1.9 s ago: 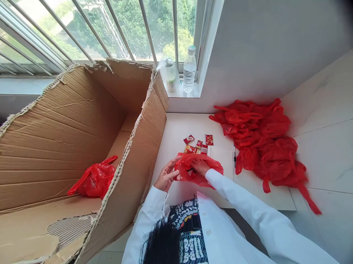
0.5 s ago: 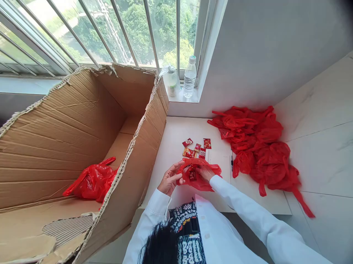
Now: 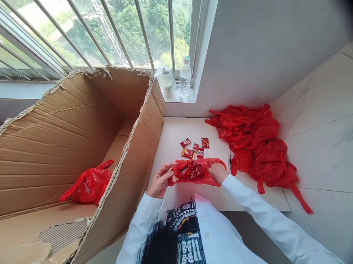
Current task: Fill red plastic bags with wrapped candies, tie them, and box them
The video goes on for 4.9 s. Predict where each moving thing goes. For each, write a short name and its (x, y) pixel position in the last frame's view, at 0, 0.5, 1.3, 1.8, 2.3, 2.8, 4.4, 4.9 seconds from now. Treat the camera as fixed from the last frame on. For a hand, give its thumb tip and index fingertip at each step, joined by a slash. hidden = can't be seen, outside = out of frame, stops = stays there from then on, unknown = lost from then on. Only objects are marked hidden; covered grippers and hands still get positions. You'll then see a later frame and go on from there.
red plastic bag of candies: (195, 173) (192, 174) (189, 182) (185, 180) (184, 178) (185, 178) hidden (119, 154)
left hand: (175, 172)/(176, 165) (173, 183)/(170, 173) (197, 180)/(197, 181) (184, 165)/(187, 171) (184, 175)/(187, 177) (175, 181)/(176, 181) unknown
right hand: (211, 174)/(206, 168) (211, 173)/(208, 176) (188, 181)/(183, 179) (191, 171)/(192, 173) (184, 172)/(176, 172) (200, 164)/(196, 166) unknown

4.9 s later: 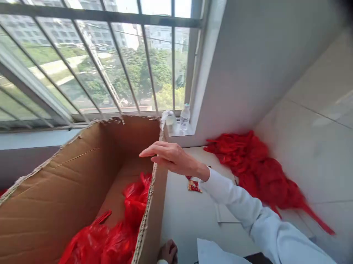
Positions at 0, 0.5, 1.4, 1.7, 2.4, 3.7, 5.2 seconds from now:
red plastic bag of candies: (255, 185) (255, 185) (225, 217) (211, 227) (205, 224) (197, 215) (199, 216)
right hand: (157, 162)/(147, 161) (256, 179)/(260, 175) (232, 210)/(225, 206) (217, 221)/(211, 214) (211, 221)/(214, 223) (211, 204)/(208, 201) (212, 204)/(210, 203)

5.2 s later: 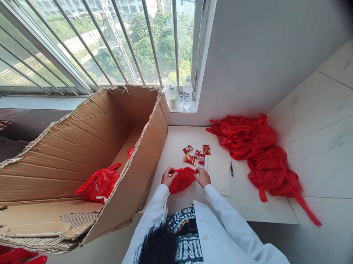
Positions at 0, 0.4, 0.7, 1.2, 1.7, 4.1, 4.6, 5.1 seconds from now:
red plastic bag of candies: (182, 180) (182, 178) (185, 174) (185, 174) (191, 176) (191, 176) (192, 174) (187, 179)
left hand: (179, 171)/(178, 171) (181, 171)/(178, 172) (176, 167)/(173, 170) (168, 177)/(171, 178) (175, 183)/(175, 179) (180, 190)/(182, 178) (183, 190)/(183, 178) (177, 198)/(179, 184)
right hand: (195, 173)/(194, 172) (194, 169)/(191, 167) (201, 169)/(198, 167) (204, 163)/(202, 164) (213, 173)/(213, 169) (196, 175)/(192, 173) (211, 172)/(214, 162) (209, 177)/(209, 173)

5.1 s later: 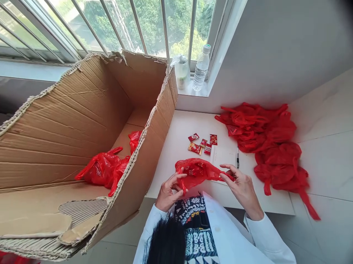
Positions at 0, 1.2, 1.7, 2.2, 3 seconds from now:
red plastic bag of candies: (196, 172) (200, 171) (205, 170) (193, 173) (193, 172)
left hand: (184, 191)/(187, 177) (177, 181)/(182, 181) (190, 185)/(189, 173) unknown
right hand: (222, 173)/(220, 167) (227, 173)/(221, 166) (231, 170)/(223, 165) (203, 170)/(195, 164) (196, 165)/(188, 163)

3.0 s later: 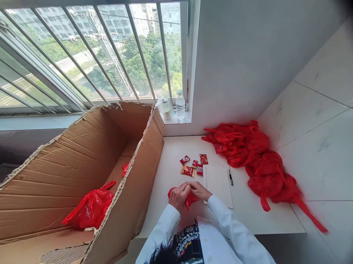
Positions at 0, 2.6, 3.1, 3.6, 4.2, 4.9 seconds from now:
red plastic bag of candies: (186, 197) (112, 209) stops
red plastic bag of candies: (269, 185) (269, 185) (269, 185) (268, 177) (198, 190) (179, 191)
right hand: (189, 189)/(181, 188) (101, 197)/(99, 196) (239, 166)/(236, 160) (261, 172)/(260, 178) (199, 193)/(197, 196) (184, 191)/(182, 184)

